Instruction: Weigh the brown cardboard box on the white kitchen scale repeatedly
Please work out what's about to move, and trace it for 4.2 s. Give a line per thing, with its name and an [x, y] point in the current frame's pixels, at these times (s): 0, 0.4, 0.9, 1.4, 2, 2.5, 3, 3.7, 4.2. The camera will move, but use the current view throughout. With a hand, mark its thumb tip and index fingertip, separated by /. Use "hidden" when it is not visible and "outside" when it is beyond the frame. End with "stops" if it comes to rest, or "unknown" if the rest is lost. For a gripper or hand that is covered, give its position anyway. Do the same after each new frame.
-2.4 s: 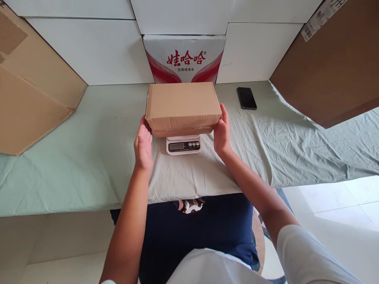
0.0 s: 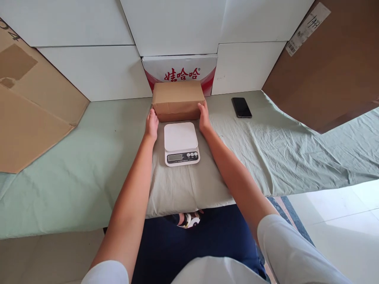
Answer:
small brown cardboard box: [178, 102] [178, 104] [178, 103] [178, 103] [178, 103] [178, 103] [171, 94] [179, 121] [179, 122]
left hand: [152, 109]/[160, 103] [151, 109]/[160, 104] [137, 109]/[148, 104] [141, 108]/[149, 106] [144, 108]/[153, 106] [148, 108]/[157, 106] [137, 107]/[148, 99] [150, 155]/[148, 130] [150, 155]/[149, 129]
right hand: [198, 104]/[197, 94] [198, 104]/[196, 96] [205, 103]/[208, 98] [203, 104]/[205, 98] [201, 105]/[204, 98] [198, 105]/[200, 96] [194, 103]/[196, 89] [204, 138]/[207, 115] [203, 139]/[206, 117]

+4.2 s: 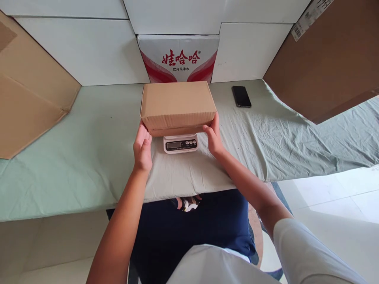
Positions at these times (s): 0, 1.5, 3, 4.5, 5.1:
left hand: [148, 140]/[147, 116] [147, 137]/[147, 116] [140, 135]/[143, 116] stops
right hand: [202, 126]/[206, 104] [210, 120]/[211, 103] [212, 117]/[212, 105] stops

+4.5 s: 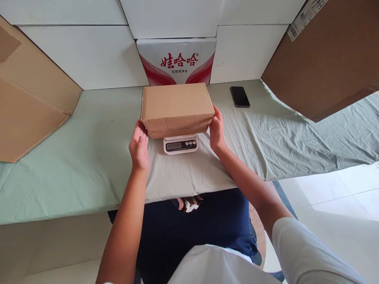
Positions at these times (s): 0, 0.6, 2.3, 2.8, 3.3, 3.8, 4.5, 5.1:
small brown cardboard box: [177, 110] [177, 110] [174, 92] [174, 92] [174, 92] [174, 93] [171, 81] [175, 108]
left hand: [142, 136]/[143, 117] [143, 136]/[146, 118] [148, 97]/[154, 98] [134, 96]/[139, 93] [136, 97]/[142, 93] [143, 97]/[151, 94] [141, 95]/[149, 94] [141, 136]/[150, 121]
right hand: [213, 117]/[210, 106] [214, 116]/[209, 107] [196, 92]/[192, 86] [208, 90]/[209, 87] [207, 91]/[208, 87] [200, 92]/[197, 88] [193, 90]/[192, 78] [200, 126]/[201, 105]

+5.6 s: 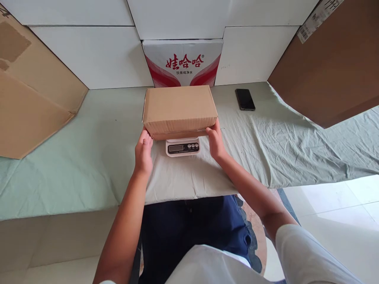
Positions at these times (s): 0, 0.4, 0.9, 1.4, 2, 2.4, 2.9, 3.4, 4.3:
left hand: [143, 138]/[154, 123] [141, 138]/[152, 123] [137, 137]/[146, 120] [132, 137]/[140, 119] [134, 137]/[140, 120] [134, 136]/[141, 119] [136, 136]/[141, 119] stops
right hand: [205, 129]/[204, 111] [205, 129]/[205, 112] [213, 124]/[217, 107] [221, 120]/[220, 107] [220, 120]/[220, 107] [220, 120]/[218, 108] [219, 120]/[217, 110] [217, 120]/[215, 110] [215, 120]/[213, 111]

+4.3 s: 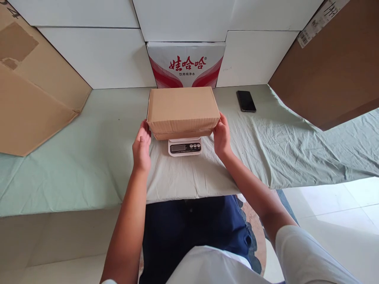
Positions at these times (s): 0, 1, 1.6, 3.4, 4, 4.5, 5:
small brown cardboard box: [183, 113] [182, 95] [180, 93] [181, 95] [181, 92] [186, 99] [184, 111]
left hand: [142, 136]/[147, 119] [151, 109]/[157, 103] [156, 99]/[162, 98] [151, 95]/[161, 96] [154, 97]/[161, 100] [154, 124]/[160, 108] [154, 136]/[160, 121]
right hand: [217, 122]/[215, 112] [206, 109]/[206, 94] [198, 98]/[197, 91] unknown

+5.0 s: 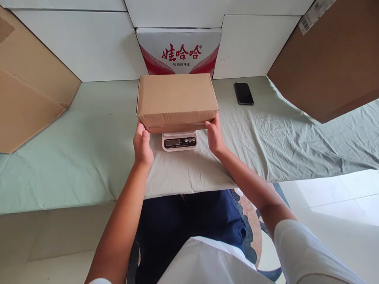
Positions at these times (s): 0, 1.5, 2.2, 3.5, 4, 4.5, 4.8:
small brown cardboard box: [177, 103] [177, 105] [177, 105] [178, 106] [175, 97] [175, 85] [177, 88]
left hand: [145, 130]/[152, 114] [132, 127]/[135, 111] [129, 127]/[135, 111] [137, 126]/[145, 112] [138, 118]/[147, 105] [144, 89]/[152, 88] [146, 91]/[154, 90]
right hand: [204, 122]/[203, 103] [221, 113]/[223, 96] [214, 115]/[212, 101] [210, 118]/[207, 103] [202, 110]/[201, 94] [196, 87]/[194, 80] [197, 89]/[194, 84]

